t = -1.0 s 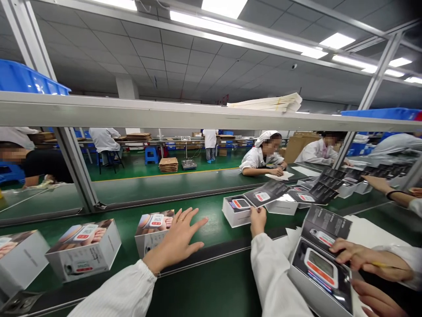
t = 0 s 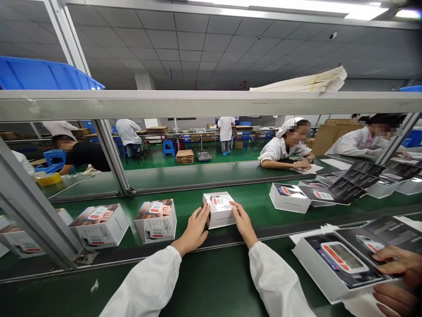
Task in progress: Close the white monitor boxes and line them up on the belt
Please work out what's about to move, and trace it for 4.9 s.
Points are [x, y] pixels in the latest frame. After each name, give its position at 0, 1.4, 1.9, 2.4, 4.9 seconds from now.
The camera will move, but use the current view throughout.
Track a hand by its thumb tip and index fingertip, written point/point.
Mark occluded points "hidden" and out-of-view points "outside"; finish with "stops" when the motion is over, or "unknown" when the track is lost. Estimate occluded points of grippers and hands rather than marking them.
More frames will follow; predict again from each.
white monitor box: [219, 210] [180, 217] [161, 216] [161, 216] hidden
white monitor box: [289, 197] hidden [231, 200] [217, 203] [55, 221]
left hand: [203, 231]/[211, 204] [175, 222]/[186, 197] [214, 217]/[221, 198] [204, 218]/[201, 198] [207, 250]/[213, 225]

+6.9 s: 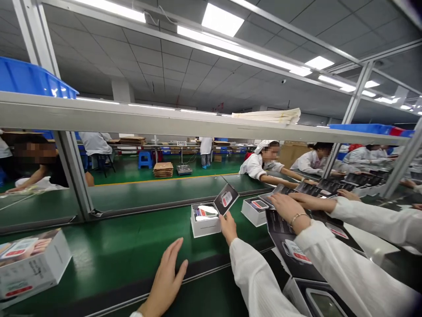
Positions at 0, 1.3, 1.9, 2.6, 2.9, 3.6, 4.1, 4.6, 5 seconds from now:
white monitor box: [206, 219] [162, 240] [131, 256] [83, 255] stops
white monitor box: [257, 210] [257, 210] [257, 210] [209, 221] [203, 221] [183, 234] [145, 249] [38, 274] [38, 274]
white monitor box: hidden hidden [266, 211] [266, 211] [266, 211] [266, 211] [244, 209] [233, 209] [211, 226]
left hand: [184, 260]/[183, 240] [165, 246]/[175, 213] [133, 257]/[144, 225] [189, 242]/[193, 218] [189, 232]/[193, 210] [164, 244]/[178, 212] [130, 260]/[150, 224] [156, 250]/[165, 220] [202, 249]/[198, 226]
right hand: [220, 216]/[218, 212] [183, 225]/[180, 225] [220, 235]/[215, 230] [225, 218]/[223, 214] [209, 229]/[207, 219] [213, 219]/[209, 217] [251, 208]/[258, 207] [233, 211]/[235, 208] [232, 220]/[232, 220]

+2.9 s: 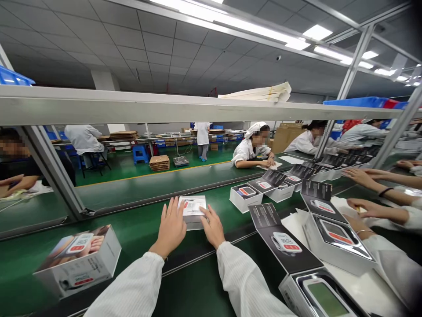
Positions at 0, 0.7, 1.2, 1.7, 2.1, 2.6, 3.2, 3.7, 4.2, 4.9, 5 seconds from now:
white monitor box: [192, 211] [168, 227] [128, 246] outside stops
white monitor box: [246, 196] [246, 196] [234, 195] [224, 196] [204, 214] [190, 216] [173, 222] [129, 250] outside stops
white monitor box: hidden [248, 197] [248, 197] [248, 197] [248, 197] [248, 197] [248, 197] [228, 206] [220, 207] [200, 214] [197, 215]
left hand: [182, 222]/[184, 201] [157, 236]/[169, 204] [123, 254]/[141, 218] [148, 243]/[155, 213] [195, 237]/[191, 216] [169, 245]/[162, 223] [174, 247]/[175, 219] [139, 252]/[153, 215] [179, 240]/[186, 211] [192, 233]/[190, 206] [190, 233]/[194, 205]
right hand: [202, 217]/[200, 208] [206, 207]/[203, 205] [243, 193]/[250, 191] [226, 198]/[227, 195] [224, 206]/[226, 206] [209, 209]/[208, 203] [194, 215]/[193, 210] [226, 204]/[232, 199] [234, 197]/[236, 195] [216, 206]/[213, 202] [217, 204]/[209, 203]

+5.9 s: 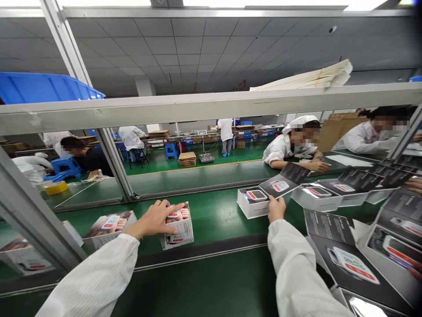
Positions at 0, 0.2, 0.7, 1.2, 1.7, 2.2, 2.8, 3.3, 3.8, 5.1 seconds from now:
white monitor box: [177, 225] [171, 228] [151, 232] [151, 232] [151, 232] [151, 232] [151, 232] [151, 232] [151, 232] hidden
white monitor box: [253, 202] [243, 204] [232, 208] [219, 220] [200, 222] [161, 224] stops
white monitor box: hidden hidden hidden hidden [376, 169] [376, 169] [376, 169] [220, 209] [198, 221] [165, 227]
white monitor box: [315, 196] [315, 196] [315, 196] [315, 196] [315, 196] [315, 196] [315, 196] [315, 196] [315, 196] [217, 209]
left hand: [178, 230]/[183, 203] [172, 231]/[178, 206] [221, 220]/[217, 197] [210, 229]/[222, 202] [194, 229]/[204, 202] unknown
right hand: [271, 194]/[271, 193] [260, 200]/[258, 195] [237, 208]/[235, 201] unknown

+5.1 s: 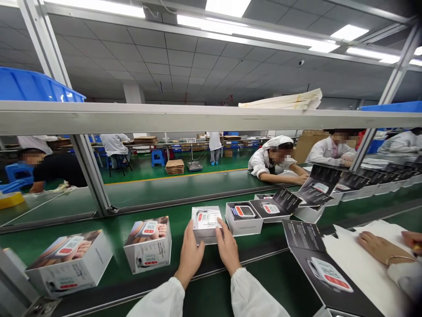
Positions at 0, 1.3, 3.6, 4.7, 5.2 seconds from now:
white monitor box: [206, 224] [18, 279] stops
white monitor box: [243, 217] [216, 222] [90, 264] stops
white monitor box: hidden [251, 209] [209, 228] [148, 251] [148, 251]
white monitor box: hidden hidden [252, 219] [232, 226] [221, 226]
left hand: [199, 239]/[193, 217] [202, 224]/[211, 204] [201, 243]/[213, 209] [189, 263]/[196, 239] [216, 252]/[210, 220]
right hand: [219, 227]/[219, 218] [226, 226]/[224, 217] [219, 219]/[215, 216] [247, 215]/[258, 208] [233, 224]/[231, 222]

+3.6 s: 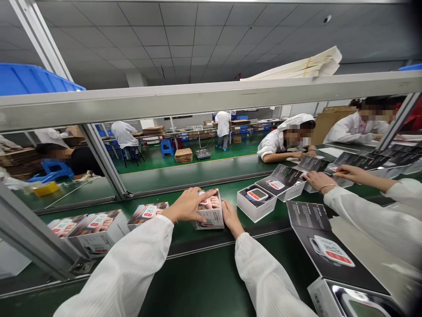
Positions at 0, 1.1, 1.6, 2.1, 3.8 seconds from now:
white monitor box: [209, 209] [147, 225] stops
white monitor box: [256, 202] [236, 209] [224, 209] [211, 210] [139, 220]
white monitor box: [290, 189] [290, 189] [290, 189] [290, 189] [205, 212]
left hand: [205, 223]/[215, 192] [193, 239]/[198, 219] [220, 231]/[214, 203] [205, 222]/[215, 193] [202, 223]/[210, 193]
right hand: [223, 202]/[219, 200] [251, 198]/[263, 192] [236, 206]/[234, 205] [225, 199]/[219, 202] [224, 203]/[224, 198]

